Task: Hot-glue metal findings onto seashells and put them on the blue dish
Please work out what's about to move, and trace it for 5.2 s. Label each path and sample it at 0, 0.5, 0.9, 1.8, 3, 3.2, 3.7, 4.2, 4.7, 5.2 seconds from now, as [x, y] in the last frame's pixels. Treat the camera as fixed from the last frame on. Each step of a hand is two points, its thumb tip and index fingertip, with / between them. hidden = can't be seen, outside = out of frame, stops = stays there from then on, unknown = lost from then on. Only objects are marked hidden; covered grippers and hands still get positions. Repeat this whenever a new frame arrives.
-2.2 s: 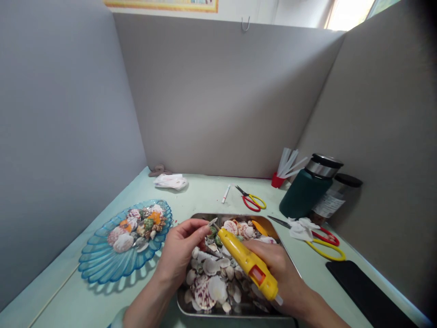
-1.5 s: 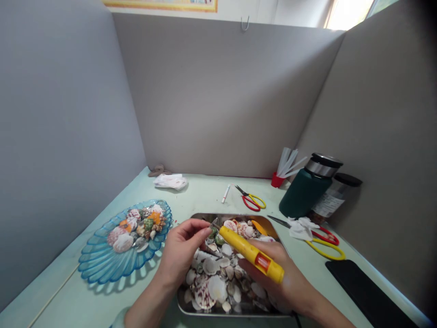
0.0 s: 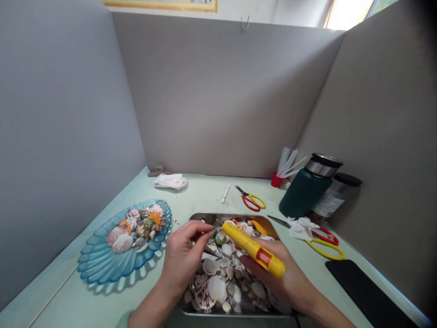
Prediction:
yellow hot glue gun: [253, 249] [249, 253] [249, 256] [244, 265] [244, 264] [242, 266] [242, 269] [245, 256] [248, 255] [284, 263]
small metal clip finding: [216, 226] [213, 225] [214, 228] [211, 227] [212, 226] [213, 225] [213, 225] [212, 223] [208, 221] [208, 222]
left hand: [210, 232]/[213, 232] [207, 236]/[216, 233] [212, 231]/[211, 231] [212, 230]/[209, 229] [212, 230]/[209, 229] [212, 229]/[209, 229] [212, 229]/[209, 228] [210, 228]/[207, 227] stops
right hand: [243, 257]/[247, 262] [243, 262]/[243, 262] [245, 264]/[238, 256] [239, 270]/[236, 247] [240, 268]/[236, 246] [239, 271]/[234, 248] [238, 273]/[233, 249] [249, 260]/[240, 242] [261, 261]/[255, 247] [227, 255]/[228, 260]

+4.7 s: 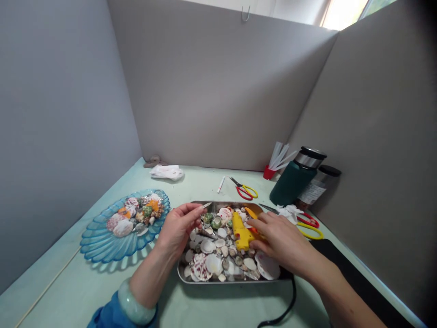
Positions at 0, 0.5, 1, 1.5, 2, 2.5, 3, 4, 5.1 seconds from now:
small metal clip finding: [206, 205] [206, 205] [210, 209] [213, 212] [212, 207] [211, 207] [213, 209] [217, 211] [217, 213]
small white seashell: hidden hidden [220, 221] [214, 218] [214, 217] [215, 215] [215, 213] [219, 213] [218, 215]
left hand: [205, 208]/[203, 208] [205, 209]/[203, 208] [208, 211]/[207, 212] [212, 213]/[209, 215] [209, 211]/[208, 212] [209, 211]/[208, 211] [210, 213]/[210, 213] [216, 217]/[215, 215] [214, 217]/[214, 215]
right hand: [252, 240]/[248, 229] [223, 236]/[223, 240] [220, 221]/[219, 221] [222, 220]/[219, 226] [218, 223]/[215, 219] [219, 221]/[216, 215] [219, 217]/[217, 212] [222, 217]/[219, 207] [219, 216]/[218, 223]

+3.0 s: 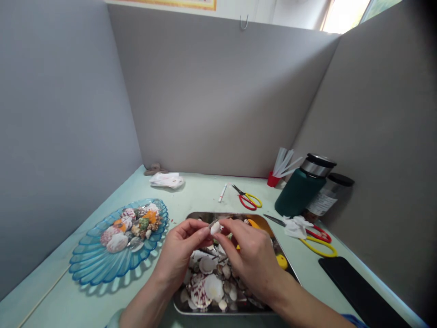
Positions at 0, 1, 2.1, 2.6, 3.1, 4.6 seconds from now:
small metal clip finding: [213, 224] [218, 227] [217, 229] [220, 234] [220, 233] [217, 229]
small white seashell: [215, 229] [220, 229] [218, 232] [221, 236] [222, 235] [219, 232]
left hand: [210, 229]/[209, 229] [216, 234]/[215, 231] [213, 234]/[214, 232] [216, 238]/[218, 238] [215, 238]/[218, 238] [214, 236]/[214, 236]
right hand: [220, 234]/[217, 228] [222, 234]/[220, 222] [219, 233]/[218, 241] [221, 238]/[223, 244] [220, 239]/[219, 236] [218, 233]/[217, 235]

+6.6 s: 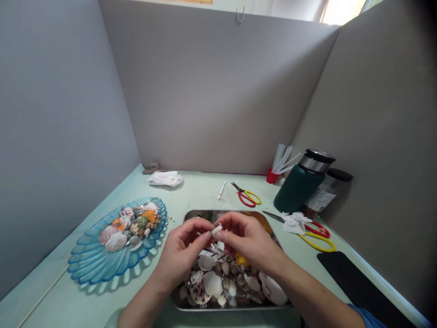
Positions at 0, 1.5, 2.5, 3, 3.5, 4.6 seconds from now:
left hand: [213, 234]/[215, 232] [214, 232]/[212, 225] [213, 232]/[214, 224] [216, 234]/[215, 230] [215, 233]/[215, 233] [220, 242]/[217, 227]

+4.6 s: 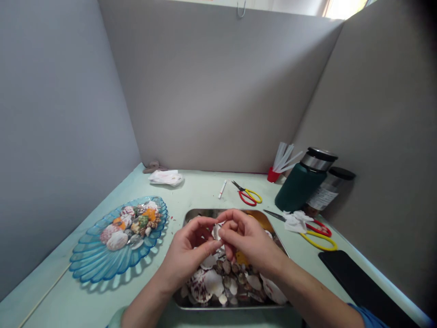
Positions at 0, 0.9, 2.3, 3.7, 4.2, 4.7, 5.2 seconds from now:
left hand: [221, 241]/[218, 225] [219, 238]/[213, 226] [219, 234]/[217, 227] [217, 235]/[217, 226] [213, 231]/[215, 224] [214, 233]/[214, 226] [214, 234]/[214, 229]
right hand: [219, 230]/[218, 224] [220, 228]/[219, 229] [219, 229]/[219, 233] [225, 230]/[219, 236] [219, 236]/[214, 223] [219, 238]/[215, 228] [218, 238]/[215, 230]

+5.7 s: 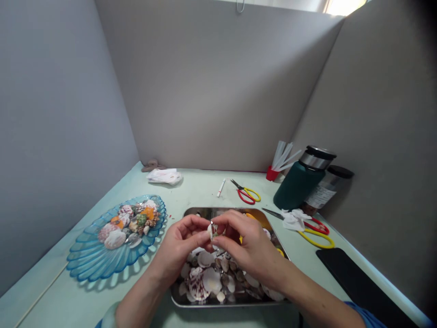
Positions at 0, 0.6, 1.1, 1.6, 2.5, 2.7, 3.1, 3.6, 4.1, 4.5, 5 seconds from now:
right hand: [216, 238]/[212, 230] [216, 235]/[216, 230] [218, 231]/[216, 234] [219, 229]/[218, 234] [218, 231]/[217, 233] [218, 232]/[218, 234] [220, 227]/[221, 237] [221, 232]/[219, 242] stops

